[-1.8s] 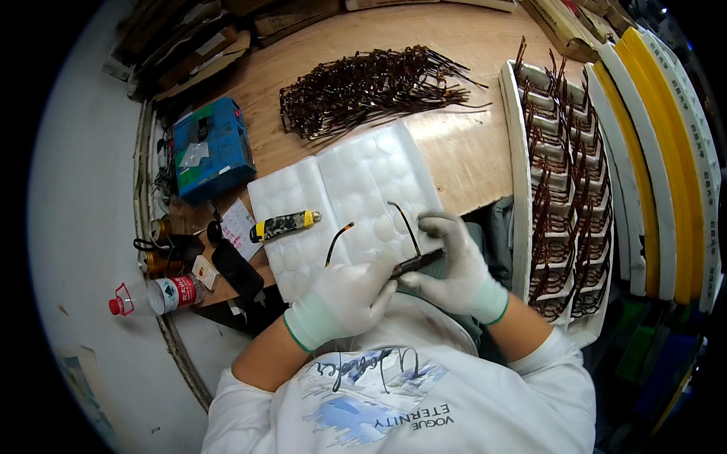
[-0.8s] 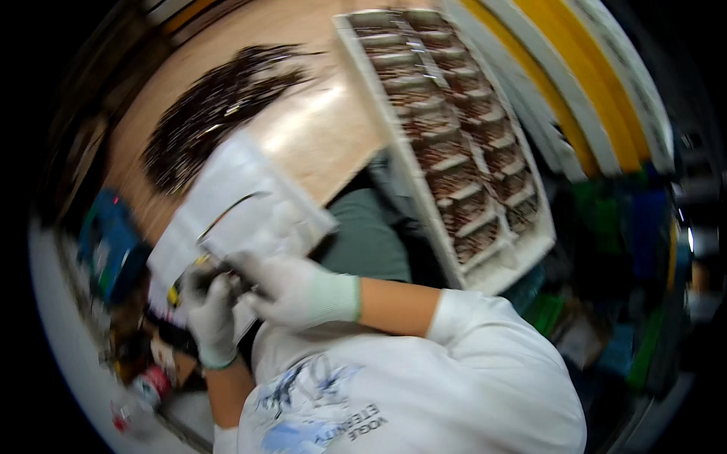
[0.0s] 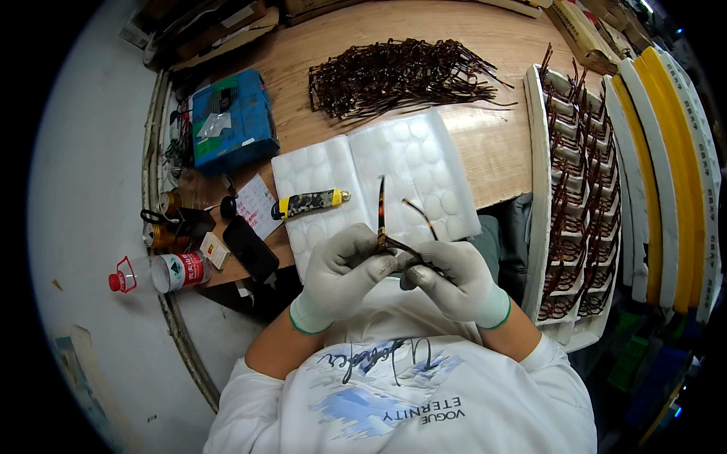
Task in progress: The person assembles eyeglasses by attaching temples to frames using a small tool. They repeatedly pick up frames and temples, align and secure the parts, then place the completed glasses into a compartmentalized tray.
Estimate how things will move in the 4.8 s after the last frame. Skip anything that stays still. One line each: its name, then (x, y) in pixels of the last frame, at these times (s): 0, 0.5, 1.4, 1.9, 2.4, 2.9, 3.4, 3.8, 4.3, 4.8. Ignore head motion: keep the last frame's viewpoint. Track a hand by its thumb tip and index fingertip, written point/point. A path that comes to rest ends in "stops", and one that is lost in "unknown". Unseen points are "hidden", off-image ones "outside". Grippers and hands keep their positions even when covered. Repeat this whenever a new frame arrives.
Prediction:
tortoiseshell eyeglass frame: (406, 253) (410, 254) (498, 182) (494, 187) stops
tortoiseshell eyeglass frame: hidden hidden (312, 86) (273, 79) (289, 226) (366, 249) (360, 254) (376, 251) (476, 261) (549, 206)
left hand: (386, 261)/(397, 255) (398, 267)/(404, 255) (305, 90)/(302, 102) (291, 98)/(281, 94) (308, 256)/(311, 242) (357, 271)/(365, 264) (357, 270)/(365, 265) (377, 270)/(382, 251) (426, 298)/(427, 285) (410, 252)/(407, 241)
right hand: (411, 273)/(401, 260) (420, 269)/(413, 254) (495, 189)/(492, 183) (384, 239)/(375, 220) (351, 264)/(345, 251) (387, 255)/(383, 238) (387, 267)/(392, 263) (396, 272)/(402, 265) (459, 289)/(463, 267) (500, 256)/(509, 206)

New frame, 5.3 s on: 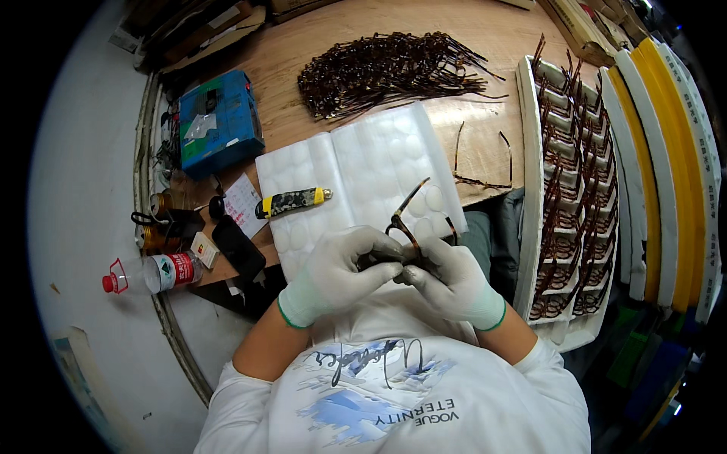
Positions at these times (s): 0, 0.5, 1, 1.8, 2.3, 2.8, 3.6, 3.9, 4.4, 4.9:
tortoiseshell eyeglass frame: (409, 247) (392, 257) (392, 254) (423, 228) (480, 184) stops
tortoiseshell eyeglass frame: hidden hidden hidden hidden (288, 100) (271, 211) (353, 259) (317, 260) (348, 262) (442, 255)
left hand: (393, 271)/(396, 251) (377, 262)/(390, 251) (384, 269)/(395, 260) (386, 237)/(388, 222) (296, 94)/(296, 99) (271, 221)/(268, 203) (348, 276)/(355, 263) (309, 269)/(321, 262) (341, 267)/(351, 253) (426, 267)/(433, 251)
right hand: (406, 271)/(404, 260) (403, 267)/(389, 260) (404, 265)/(400, 261) (443, 241)/(429, 222) (486, 196)/(480, 172) (311, 249)/(311, 231) (379, 258)/(383, 235) (351, 269)/(345, 254) (375, 273)/(380, 263) (460, 253)/(472, 232)

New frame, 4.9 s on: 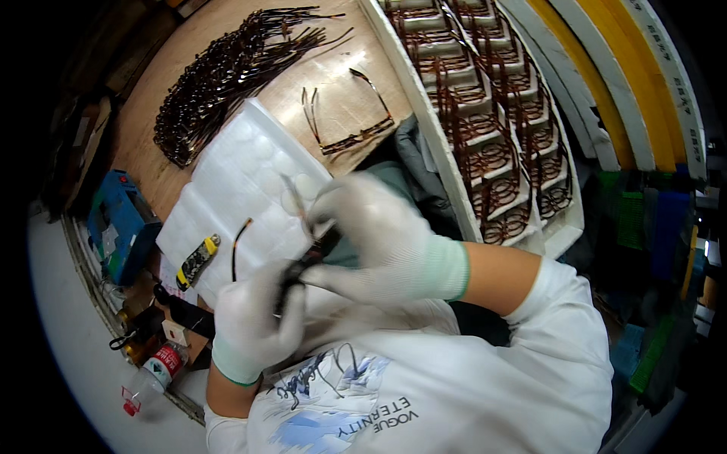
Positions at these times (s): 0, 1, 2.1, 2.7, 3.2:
tortoiseshell eyeglass frame: (359, 140) (359, 140) (359, 140) (359, 140) (367, 154)
tortoiseshell eyeglass frame: (357, 135) (357, 135) (357, 135) (357, 135) (366, 150)
tortoiseshell eyeglass frame: (300, 270) (266, 272) (286, 290) (361, 159) (373, 145)
left hand: (298, 285)/(296, 265) (249, 281)/(235, 256) (282, 304)/(281, 291) (292, 277)/(285, 257) (286, 289)/(285, 272)
right hand: (311, 263)/(317, 230) (286, 298)/(276, 274) (300, 307)/(298, 294) (366, 185)/(336, 167) (373, 162)/(357, 148)

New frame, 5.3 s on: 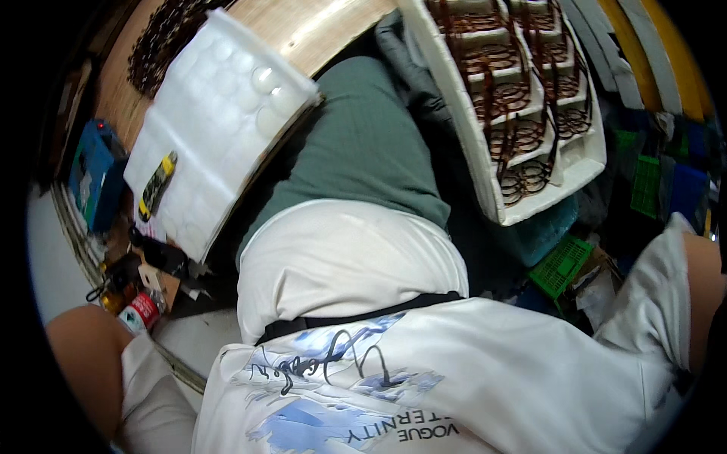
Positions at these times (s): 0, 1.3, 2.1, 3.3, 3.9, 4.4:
left hand: (151, 247)/(154, 193) (96, 320)/(92, 292) (181, 314)/(181, 304) (271, 285)/(274, 283) (262, 287)/(262, 278) (275, 310)/(272, 303)

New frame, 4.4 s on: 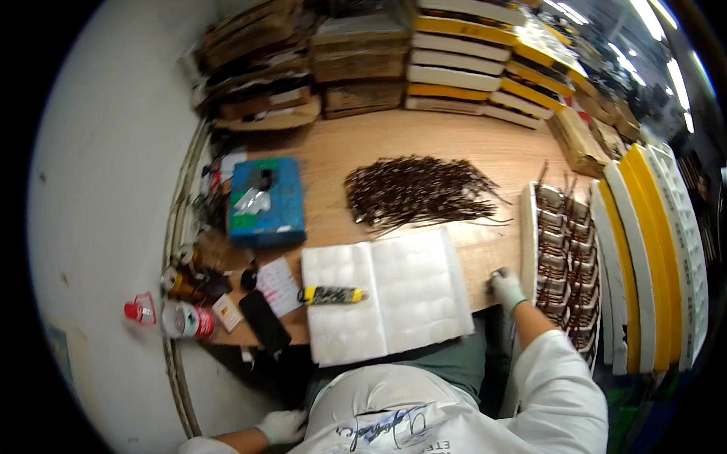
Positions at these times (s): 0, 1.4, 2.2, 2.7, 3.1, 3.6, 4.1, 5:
tortoiseshell eyeglass frame: hidden hidden (350, 197) (334, 271) (375, 331) (369, 335) (408, 354) (490, 352)
left hand: (302, 415)/(298, 408) (277, 381)/(271, 384) (349, 202)/(344, 198) (332, 283)/(332, 275) (367, 339)/(367, 330) (355, 336)/(360, 336) (375, 347)/(383, 337) (445, 352)/(451, 336)
right hand: (493, 272)/(492, 274) (486, 276)/(485, 279) (490, 277)/(487, 282) (479, 274)/(479, 276) (457, 309)/(462, 287) (373, 326)/(368, 324) (392, 350)/(394, 345) (474, 363)/(479, 349)

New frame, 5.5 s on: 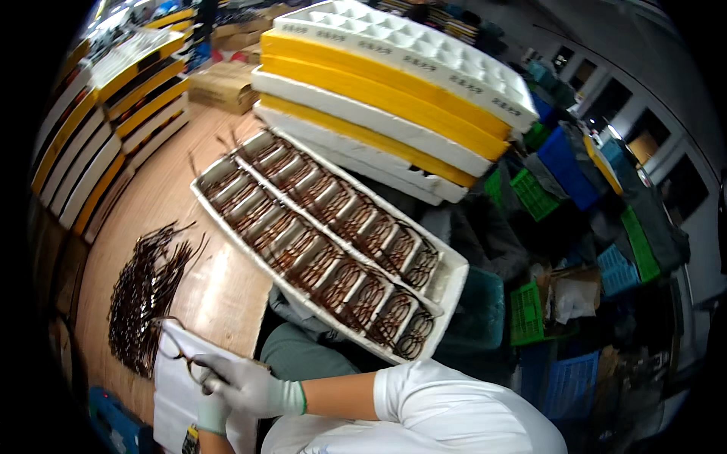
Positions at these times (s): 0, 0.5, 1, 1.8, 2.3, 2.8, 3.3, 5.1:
tortoiseshell eyeglass frame: (185, 356) (204, 442) outside (239, 420) (241, 335) (238, 326) stops
tortoiseshell eyeglass frame: hidden hidden hidden hidden (115, 389) outside outside (234, 367)
left hand: (226, 375)/(219, 366) (208, 451)/(195, 441) outside (196, 427)/(188, 421) (115, 380)/(123, 385) outside outside (259, 398)/(245, 389)
right hand: (216, 384)/(197, 363) (226, 453)/(219, 445) outside (238, 414)/(225, 413) (229, 359)/(216, 351) outside outside (263, 388)/(243, 372)

